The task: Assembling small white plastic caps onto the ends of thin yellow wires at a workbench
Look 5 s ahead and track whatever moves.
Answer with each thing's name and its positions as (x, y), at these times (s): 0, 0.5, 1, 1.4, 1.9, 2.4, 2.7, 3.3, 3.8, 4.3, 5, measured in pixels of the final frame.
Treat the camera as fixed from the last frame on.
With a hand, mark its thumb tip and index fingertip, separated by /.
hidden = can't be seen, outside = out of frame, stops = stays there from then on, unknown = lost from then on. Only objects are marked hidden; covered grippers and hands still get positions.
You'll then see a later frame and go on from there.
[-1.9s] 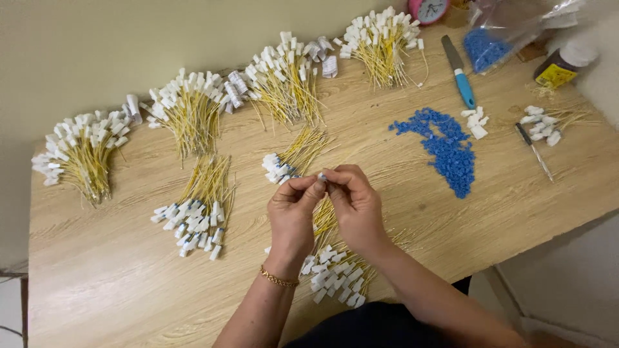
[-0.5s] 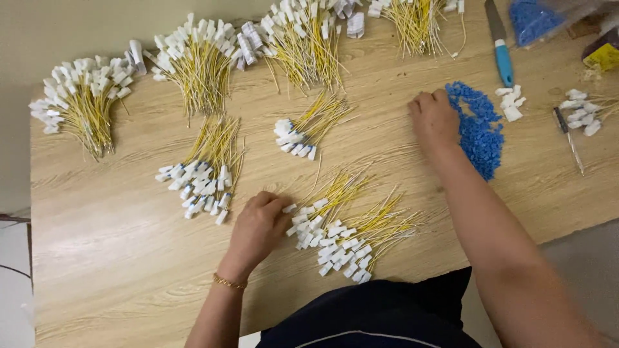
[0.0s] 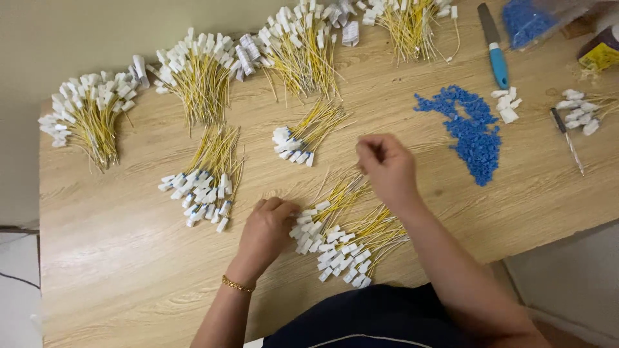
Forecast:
yellow wire with white cap: (294, 214) (305, 165) (327, 166) (333, 166) (345, 168) (341, 162) (332, 153) hidden hidden hidden hidden
yellow wire with white cap: hidden hidden hidden hidden hidden hidden (332, 179) (332, 179) (327, 168) (339, 159) (341, 157)
left hand: (293, 221)/(298, 212) (303, 176)/(301, 156) (329, 172)/(327, 156) (339, 171)/(332, 158) (342, 177)/(339, 162) (340, 168)/(335, 157) (329, 160)/(326, 152) (315, 175)/(316, 168) (326, 175)/(324, 168) (340, 169)/(335, 155) (337, 163)/(334, 151)
right hand: (360, 149)/(362, 143) (339, 160)/(337, 154) (342, 159)/(340, 156) (342, 161)/(340, 158) (356, 158)/(352, 156) (350, 168)/(344, 156) (348, 164)/(338, 145) (413, 106)/(419, 105) (369, 147)/(373, 143) (345, 153)/(346, 148) (345, 162)/(341, 147)

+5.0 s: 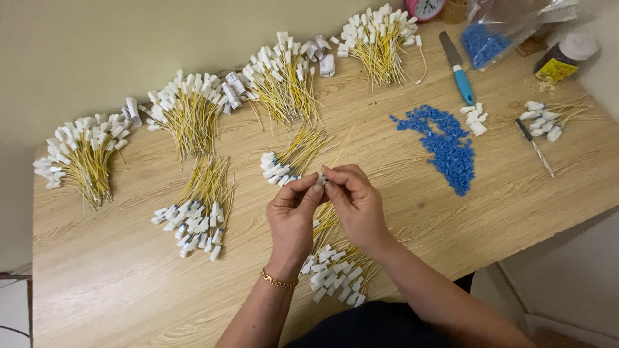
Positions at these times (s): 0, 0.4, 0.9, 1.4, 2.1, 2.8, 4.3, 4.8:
small bundle of yellow wires with white and blue caps: (290, 159) (290, 159) (290, 159) (290, 159) (290, 159) (290, 159) (283, 168) (263, 165)
yellow wire with white cap: (321, 179) (283, 166) hidden hidden hidden hidden hidden hidden
yellow wire with white cap: hidden hidden hidden (313, 227) (300, 184) (316, 190) (270, 179) hidden
left hand: (320, 185)/(316, 174) (289, 170)/(288, 162) (294, 210)/(296, 201) (317, 232)/(317, 223) (293, 183)/(297, 181) (318, 198)/(316, 186) (275, 185)/(272, 171) (267, 171)/(243, 157)
right hand: (326, 183)/(321, 170) (360, 143)/(359, 132) (392, 111)/(397, 114) (352, 148)/(355, 148) (324, 192)/(322, 189) (322, 187)/(319, 183) (301, 166)/(281, 155) (288, 163)/(288, 162)

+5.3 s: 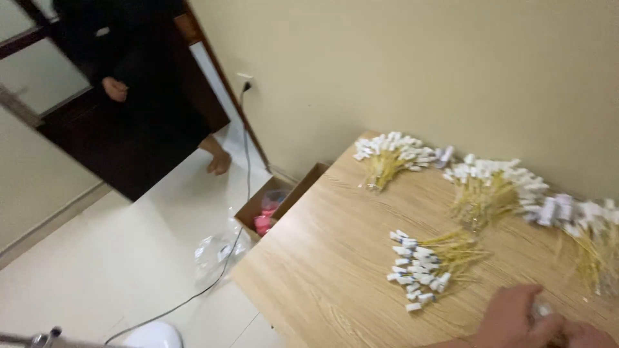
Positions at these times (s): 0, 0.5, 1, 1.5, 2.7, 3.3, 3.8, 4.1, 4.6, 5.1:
small bundle of yellow wires with white and blue caps: (546, 313) outside outside hidden hidden hidden hidden hidden hidden hidden
left hand: (556, 317)/(539, 286) outside/(578, 324) (554, 320)/(542, 286) (587, 333)/(578, 303) outside outside outside outside outside outside

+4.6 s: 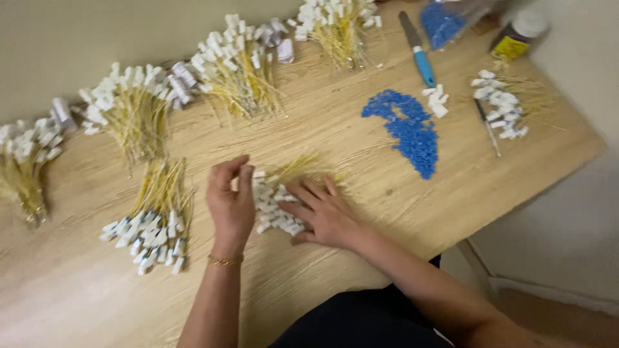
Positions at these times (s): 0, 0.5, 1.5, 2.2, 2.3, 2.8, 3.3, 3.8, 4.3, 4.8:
loose pile of yellow wires with white caps: (287, 198) (285, 169) stops
yellow wire with white cap: (257, 175) (241, 196) (288, 200) (310, 207) (311, 208) (310, 209) (324, 214) (304, 244) (299, 244) (299, 244)
tiny blue plastic clip: hidden hidden hidden (316, 202) (316, 203) (315, 205) (327, 211) (308, 243) stops
left hand: (248, 167)/(248, 158) (233, 198)/(234, 190) (280, 206)/(286, 195) (306, 216)/(304, 200) (309, 218)/(306, 202) (309, 216)/(307, 201) (320, 220)/(321, 208) (299, 240)/(297, 229) (300, 212)/(293, 197) (297, 209)/(290, 200)
right hand: (292, 245)/(280, 204) (356, 165)/(355, 153) (335, 196)/(338, 190) (319, 205)/(318, 198) (319, 204)/(318, 197) (317, 215)/(313, 202) (342, 208)/(336, 199) (396, 140)/(400, 135) (390, 142)/(393, 140) (376, 178)/(381, 174)

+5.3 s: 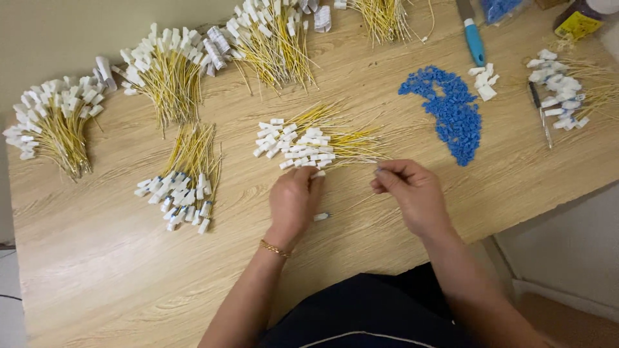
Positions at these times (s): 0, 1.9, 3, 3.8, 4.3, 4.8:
yellow wire with white cap: (319, 174) (345, 169) (316, 186) (303, 187) (314, 209) (312, 215)
tiny blue plastic clip: (377, 171) hidden (324, 183) (309, 182) hidden hidden
left hand: (321, 179)/(316, 172) (332, 174)/(343, 179) (311, 187)/(321, 179) (304, 190)/(312, 182) (308, 214)/(317, 204) (304, 200)/(308, 190)
right hand: (380, 174)/(380, 166) (358, 164)/(355, 159) (335, 191)/(327, 180) (316, 200)/(310, 180) (458, 168)/(459, 157) (450, 163)/(449, 155)

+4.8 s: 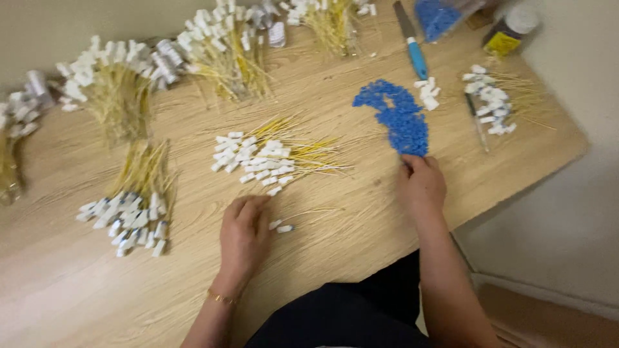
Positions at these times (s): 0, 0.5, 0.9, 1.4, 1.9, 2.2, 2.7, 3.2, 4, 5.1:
yellow wire with white cap: (275, 190) (274, 194) (257, 191) (275, 190) (290, 193) (294, 194) (301, 198) stops
left hand: (266, 210)/(270, 201) (275, 200)/(271, 191) (258, 199)/(257, 188) (272, 199)/(271, 185) (288, 200)/(287, 183) (293, 203)/(291, 185) (300, 207)/(297, 190) (296, 202)/(298, 187) (299, 204)/(300, 189) (301, 202)/(303, 188)
right hand: (403, 166)/(402, 159) (397, 171)/(397, 162) (396, 170)/(398, 164) (372, 165)/(373, 165) (312, 189)/(311, 187) (308, 190)/(313, 191) (311, 192)/(308, 191) (305, 196)/(303, 187) (312, 198)/(306, 189) (312, 206)/(306, 189)

